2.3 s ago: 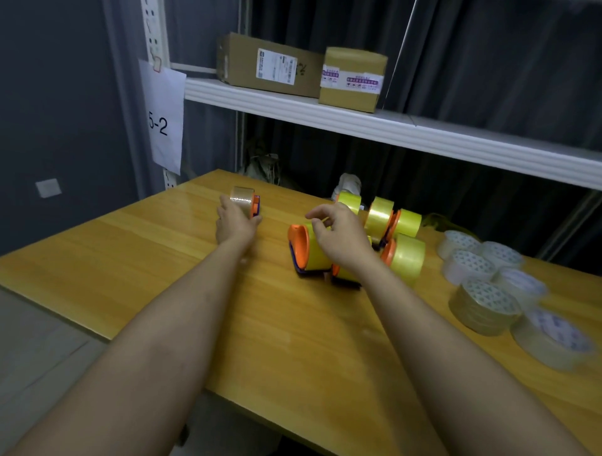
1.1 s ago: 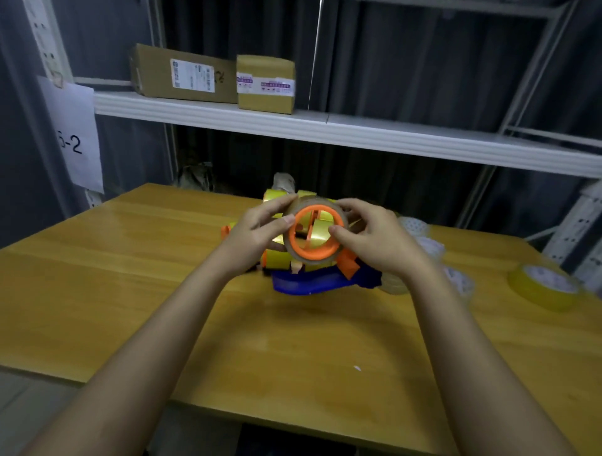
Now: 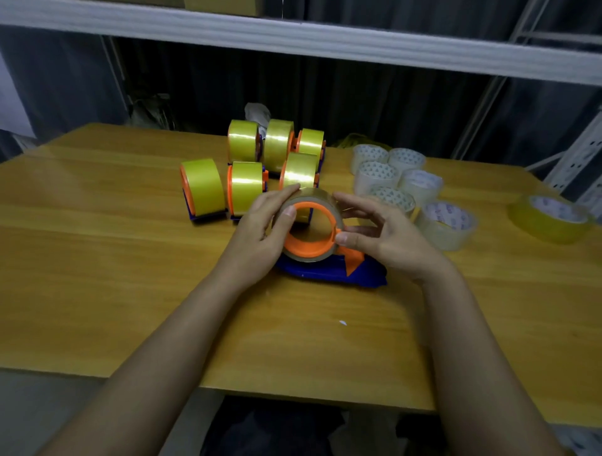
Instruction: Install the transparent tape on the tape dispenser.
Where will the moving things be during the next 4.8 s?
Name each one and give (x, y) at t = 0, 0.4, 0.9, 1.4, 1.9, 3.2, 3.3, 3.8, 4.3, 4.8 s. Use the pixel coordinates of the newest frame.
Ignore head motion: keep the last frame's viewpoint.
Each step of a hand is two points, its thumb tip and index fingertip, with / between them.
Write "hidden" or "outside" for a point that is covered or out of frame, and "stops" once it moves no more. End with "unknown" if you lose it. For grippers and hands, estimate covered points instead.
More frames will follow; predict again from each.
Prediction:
orange and blue tape dispenser: (325, 254) (322, 255) (319, 253) (324, 252) (328, 255) (330, 263) (328, 263) (350, 245) (348, 252) (345, 260)
brown tape roll: (309, 226) (313, 232) (310, 231) (316, 227) (312, 229) (309, 228) (307, 228) (323, 195) (319, 203) (317, 215)
left hand: (293, 207)/(300, 182) (300, 215)/(296, 186) (298, 218)/(287, 188) (301, 217)/(290, 189) (295, 211)/(290, 190) (290, 204)/(293, 190) (291, 204)/(296, 190) (347, 223)/(337, 216) (352, 226)/(348, 216) (336, 231)/(342, 224)
right hand: (333, 236)/(331, 190) (326, 230)/(330, 191) (324, 227)/(325, 188) (335, 221)/(333, 189) (338, 236)/(336, 196) (338, 234)/(323, 216) (344, 230)/(323, 217) (359, 202)/(338, 189) (355, 215)/(335, 191) (351, 223)/(327, 198)

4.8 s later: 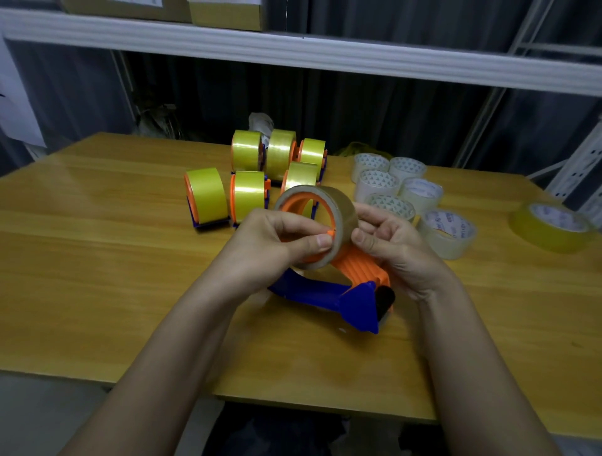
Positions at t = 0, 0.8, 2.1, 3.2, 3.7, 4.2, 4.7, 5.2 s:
orange and blue tape dispenser: (344, 268) (357, 268) (322, 260) (316, 257) (312, 257) (314, 255) (319, 255) (320, 253)
brown tape roll: (317, 224) (332, 221) (313, 235) (306, 234) (305, 236) (307, 237) (315, 235) (314, 236)
left hand: (335, 239)/(341, 233) (321, 216)/(336, 207) (301, 217)/(282, 187) (289, 217)/(281, 202) (278, 221)/(269, 210) (293, 217)/(281, 203) (292, 221)/(280, 186) (295, 224)/(289, 211)
right hand: (350, 232)/(327, 207) (366, 226)/(340, 202) (333, 241)/(328, 194) (324, 239)/(322, 193) (321, 238)/(319, 194) (325, 241)/(322, 191) (332, 238)/(326, 195) (334, 231)/(331, 190)

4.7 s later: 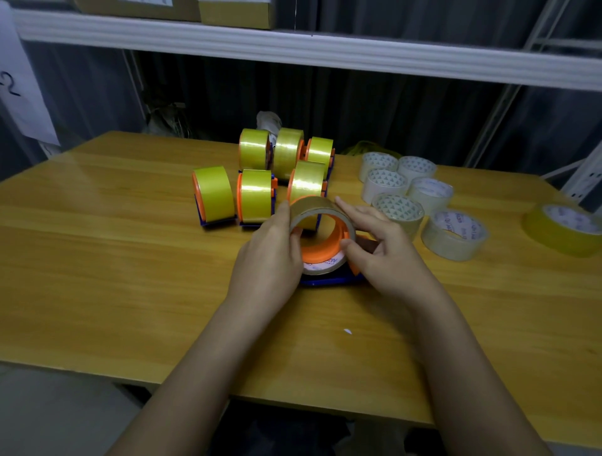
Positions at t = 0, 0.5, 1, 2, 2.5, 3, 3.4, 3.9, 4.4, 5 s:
orange and blue tape dispenser: (325, 255) (326, 253) (326, 235) (366, 195) (359, 191) (358, 188) (361, 177) (357, 186) (313, 146) (97, 108)
brown tape roll: (321, 235) (320, 236) (355, 227) (396, 206) (389, 212) (388, 212) (391, 219) (411, 205) (385, 170) (234, 118)
left hand: (298, 221)/(287, 185) (301, 223)/(295, 210) (304, 164)/(327, 202) (370, 186)/(386, 199) (357, 190)/(366, 209) (351, 181)/(360, 206) (377, 202)/(370, 229) (333, 167)/(351, 193) (271, 90)/(298, 114) (40, 27)/(73, 84)
right hand: (338, 238)/(332, 194) (340, 231)/(338, 189) (383, 204)/(381, 167) (378, 198)/(394, 173) (369, 199)/(383, 182) (375, 195)/(382, 175) (412, 182)/(366, 188) (452, 170)/(412, 173) (409, 123)/(383, 128) (220, 84)/(249, 85)

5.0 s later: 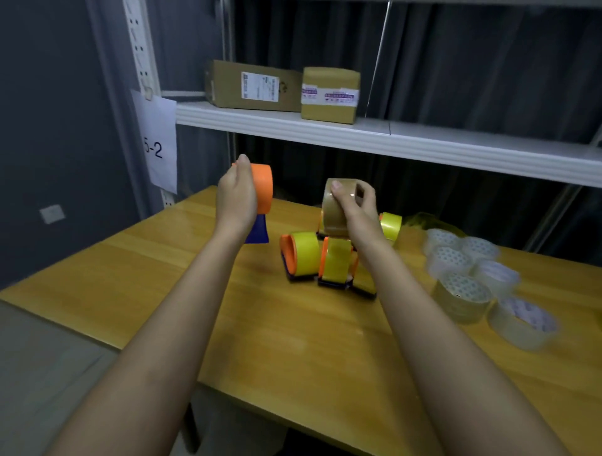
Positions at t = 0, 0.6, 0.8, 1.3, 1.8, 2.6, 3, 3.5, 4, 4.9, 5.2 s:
orange and blue tape dispenser: (259, 197) (307, 167) (410, 172) (543, 222) (594, 246) (507, 241) (424, 294) (411, 341) (413, 342) (419, 338) (417, 337)
brown tape roll: (340, 207) (382, 201) (462, 227) (558, 292) (561, 309) stops
yellowish transparent tape roll: outside outside outside outside outside (556, 250) (490, 293) (456, 342) (441, 338) (445, 342) (448, 342)
left hand: (241, 151)/(251, 183) (296, 140)/(301, 169) (403, 144)/(407, 173) (544, 199)/(537, 227) (600, 220)/(585, 246) (495, 193)/(505, 228) (422, 231)/(426, 259) (403, 285)/(411, 318) (403, 291)/(416, 318) (404, 292)/(427, 306) (407, 294)/(424, 296)
right hand: (335, 183)/(349, 180) (369, 187)/(391, 175) (443, 211)/(471, 200) (533, 289)/(568, 269) outside (576, 233)/(574, 239) (536, 269)/(522, 268) (483, 315)/(462, 324) (447, 348)/(448, 317) (453, 351)/(442, 321) (454, 347)/(439, 323)

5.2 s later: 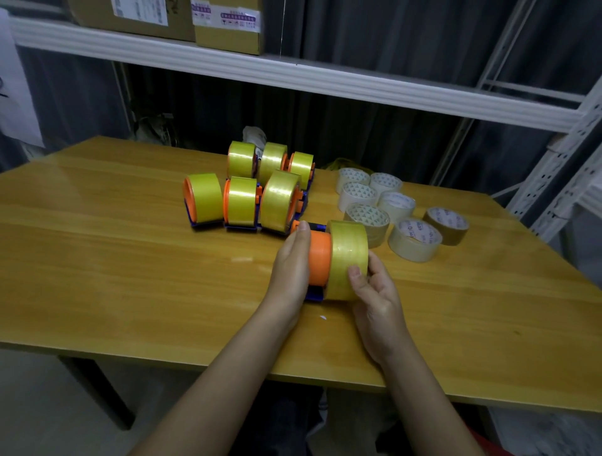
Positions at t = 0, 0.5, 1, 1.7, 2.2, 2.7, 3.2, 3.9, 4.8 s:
orange and blue tape dispenser: (318, 260) (314, 257) (315, 255) (323, 257) (325, 258) (325, 256) (345, 237) (316, 241) (319, 257)
yellowish transparent tape roll: (347, 261) (348, 260) (356, 255) (353, 260) (351, 260) (347, 267) (363, 263) (319, 263) (315, 276)
left hand: (305, 219)/(324, 221) (304, 224)/(324, 234) (307, 218)/(324, 233) (314, 217)/(337, 231) (311, 215)/(337, 219) (317, 216)/(341, 240) (348, 242)/(344, 226) (301, 225)/(307, 231) (306, 313)/(310, 236)
right hand: (345, 260)/(338, 244) (342, 246)/(361, 222) (352, 241)/(361, 220) (342, 255)/(362, 215) (339, 258)/(360, 218) (377, 231)/(361, 229) (391, 242)/(387, 231) (317, 258)/(316, 214) (318, 306)/(324, 240)

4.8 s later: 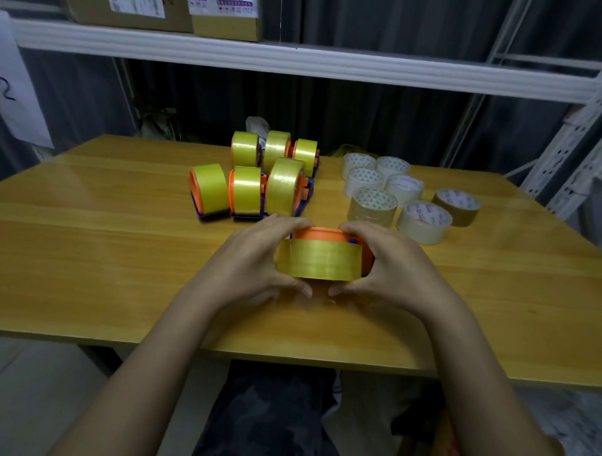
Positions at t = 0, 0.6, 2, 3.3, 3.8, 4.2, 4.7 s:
orange and blue tape dispenser: (325, 241) (321, 249) (332, 242) (321, 221) (322, 223) (318, 223) (315, 219)
yellowish transparent tape roll: (322, 259) (314, 227) (323, 230) (314, 214) (309, 213) (308, 213) (306, 208)
left hand: (314, 296)/(316, 221) (259, 165)/(310, 195) (307, 223)/(315, 210) (314, 200)/(316, 190) (308, 194)/(317, 194) (306, 197)/(312, 201) (306, 190)/(314, 192)
right hand: (326, 290)/(330, 224) (323, 236)/(329, 190) (353, 169)/(336, 188) (307, 219)/(336, 167) (295, 236)/(321, 173) (295, 233)/(326, 169) (294, 236)/(329, 168)

